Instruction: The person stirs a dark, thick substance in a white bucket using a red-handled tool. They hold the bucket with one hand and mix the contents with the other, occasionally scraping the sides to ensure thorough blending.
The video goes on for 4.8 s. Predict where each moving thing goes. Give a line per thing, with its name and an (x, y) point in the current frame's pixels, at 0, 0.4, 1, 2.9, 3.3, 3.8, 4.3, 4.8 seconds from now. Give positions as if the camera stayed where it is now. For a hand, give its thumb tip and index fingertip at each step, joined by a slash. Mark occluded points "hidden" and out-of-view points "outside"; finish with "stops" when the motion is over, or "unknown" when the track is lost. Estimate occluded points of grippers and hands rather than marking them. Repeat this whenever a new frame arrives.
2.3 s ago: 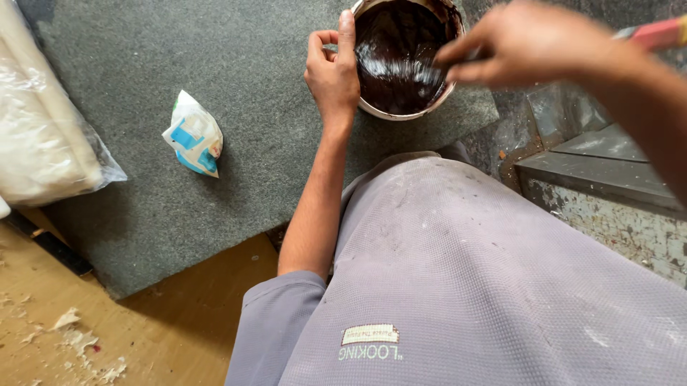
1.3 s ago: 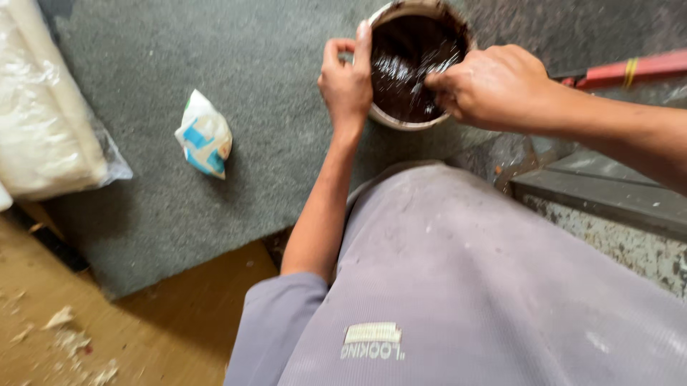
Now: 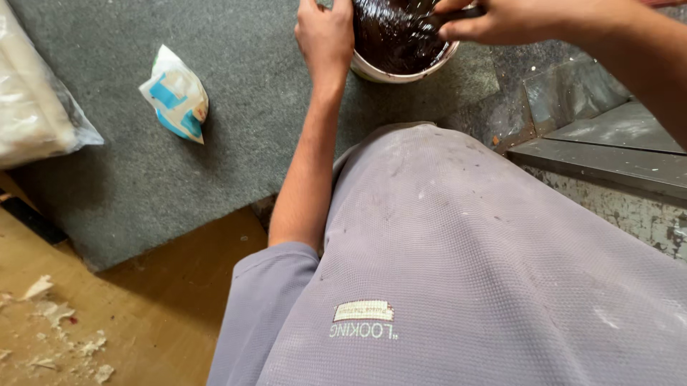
white bucket of dark paste: (401, 30) (402, 45) (402, 70) (449, 78) (431, 70) (403, 65) (387, 56) (395, 57)
red-handled metal spatula: (526, 6) hidden hidden (549, 50) (554, 61) (513, 108) (482, 108) (487, 114)

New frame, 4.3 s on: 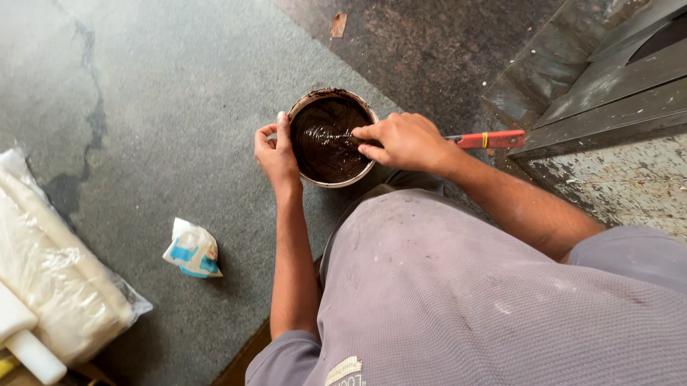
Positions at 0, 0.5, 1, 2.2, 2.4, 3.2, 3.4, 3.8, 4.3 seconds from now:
white bucket of dark paste: (332, 138) (336, 136) (331, 138) (322, 136) (325, 137) (338, 120) (332, 103) (314, 92) (299, 82)
red-handled metal spatula: (419, 138) (425, 141) (420, 144) (405, 157) (410, 154) (430, 101) (423, 70) (395, 10) outside
left hand: (282, 115)/(283, 129) (284, 124)/(295, 149) (276, 130)/(290, 159) (261, 121)/(283, 137) (262, 122)/(285, 142) (291, 141)/(310, 157) (288, 128)/(307, 147) (285, 128)/(309, 144) (279, 123)/(305, 132)
right hand: (362, 150)/(357, 135) (368, 151)/(362, 135) (361, 155)/(355, 139) (354, 158)/(348, 143) (359, 159)/(352, 144) (394, 118)/(380, 102) (395, 93)/(373, 76) (380, 33)/(348, 24) (319, 7)/(291, 11)

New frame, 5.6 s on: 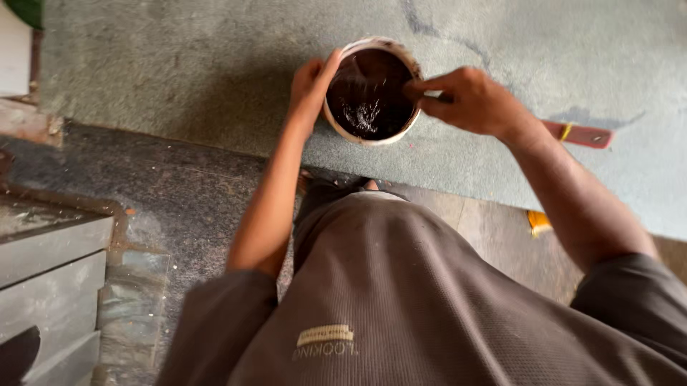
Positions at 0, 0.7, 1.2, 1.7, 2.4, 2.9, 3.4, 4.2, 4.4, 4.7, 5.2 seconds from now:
white bucket of dark paste: (371, 92) (357, 96) (359, 96) (347, 92) (361, 89) (355, 88) (365, 84) (371, 89) (358, 93) (352, 93) (359, 91)
red-handled metal spatula: (488, 113) (468, 100) (476, 73) (457, 77) (480, 65) (475, 47) (498, 17) (494, 133) (493, 110) (465, 120) (493, 94)
left hand: (331, 52)/(327, 78) (316, 62)/(308, 93) (313, 63)/(309, 91) (307, 55)/(298, 87) (314, 47)/(306, 83) (313, 47)/(303, 85) (323, 49)/(314, 88) (320, 52)/(317, 79) (314, 51)/(308, 79) (306, 50)/(302, 81) (313, 47)/(307, 79)
right hand: (410, 104)/(396, 89) (386, 109)/(378, 97) (399, 91)/(408, 86) (382, 97)/(388, 96) (393, 85)/(390, 74) (398, 60)/(404, 54) (406, 56)/(403, 41) (419, 107)/(422, 102) (400, 107)/(400, 109) (368, 105)/(365, 96) (402, 99)/(401, 93)

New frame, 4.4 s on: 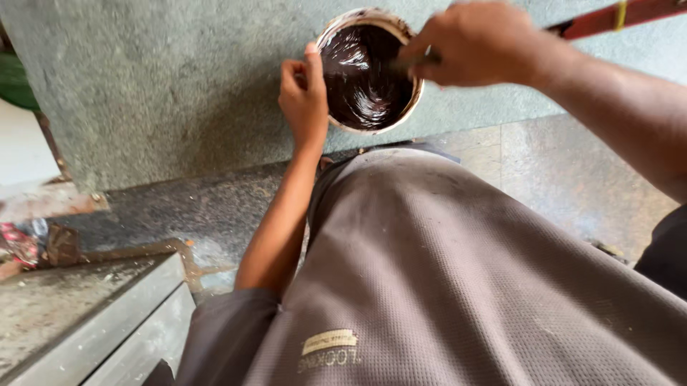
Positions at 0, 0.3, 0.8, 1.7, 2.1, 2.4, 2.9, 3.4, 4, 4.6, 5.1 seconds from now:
white bucket of dark paste: (366, 72) (360, 73) (366, 69) (370, 61) (373, 56) (374, 57) (377, 57) (380, 56) (384, 60) (383, 67) (379, 67)
red-handled metal spatula: (515, 41) (487, 62) (508, 16) (516, 4) outside outside (508, 59) (532, 10) (526, 33) (539, 41) (532, 52)
left hand: (311, 50)/(313, 77) (303, 51)/(307, 80) (309, 45)/(312, 77) (319, 23)/(318, 66) (323, 15)/(319, 62) (324, 16)/(322, 62) (327, 18)/(324, 63) (329, 18)/(326, 61) (333, 20)/(330, 61) (330, 25)/(326, 61) (325, 26)/(316, 69)
right hand: (416, 73)/(415, 73) (383, 83)/(376, 74) (412, 59)/(407, 52) (400, 61)/(405, 59) (412, 46)/(409, 34) (413, 48)/(413, 38) (411, 63)/(407, 61) (427, 53)/(419, 47) (430, 63)/(419, 56) (435, 56)/(438, 54) (419, 75)/(423, 69)

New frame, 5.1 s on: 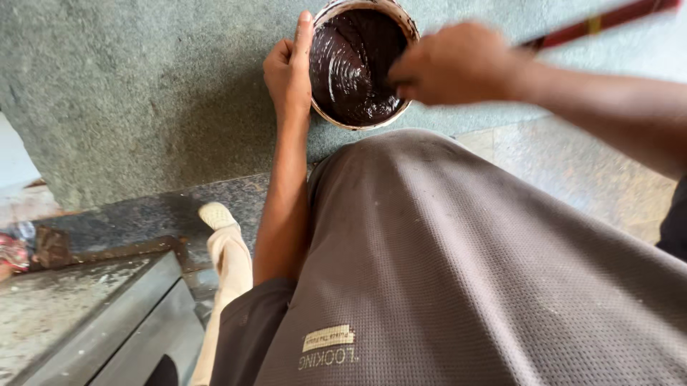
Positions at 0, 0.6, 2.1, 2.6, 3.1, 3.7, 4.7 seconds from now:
white bucket of dark paste: (362, 64) (348, 68) (350, 68) (341, 69) (343, 71) (346, 70) (387, 56)
red-handled metal spatula: (515, 49) (505, 83) (491, 38) (475, 75) (467, 84) (479, 89) (559, 22)
left hand: (303, 24)/(297, 69) (291, 24)/(307, 47) (293, 28)/(289, 66) (284, 30)/(283, 70) (302, 20)/(306, 32) (296, 19)/(300, 37) (353, 4)/(334, 36)
right hand: (403, 75)/(407, 67) (415, 85)/(414, 70) (400, 69)/(400, 63) (406, 59)/(415, 58) (415, 67)/(422, 71) (414, 71)/(418, 64) (448, 58)/(442, 48)

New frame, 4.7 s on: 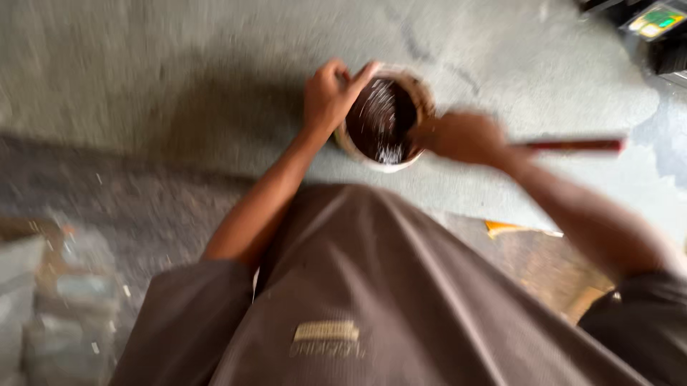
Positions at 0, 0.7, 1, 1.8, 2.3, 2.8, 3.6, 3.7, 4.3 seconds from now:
white bucket of dark paste: (382, 118) (391, 115) (390, 117) (385, 117) (396, 112) (389, 110) (389, 107) (387, 107) (392, 102)
red-handled metal spatula: (499, 144) (495, 157) (485, 163) (492, 147) (490, 133) (466, 101) (463, 113) (458, 102) (429, 56)
left hand: (373, 70)/(347, 87) (383, 65)/(362, 83) (378, 67)/(357, 85) (368, 69)/(348, 88) (383, 52)/(360, 74) (373, 47)/(346, 76) (359, 62)/(338, 91) (347, 76)/(326, 98) (218, 225)/(208, 237)
right hand: (423, 139)/(419, 132) (424, 141)/(417, 129) (415, 138)/(411, 127) (411, 134)/(409, 123) (443, 124)/(444, 107) (443, 107)/(445, 89) (435, 117)/(435, 94) (433, 110)/(434, 89) (419, 75)/(417, 53)

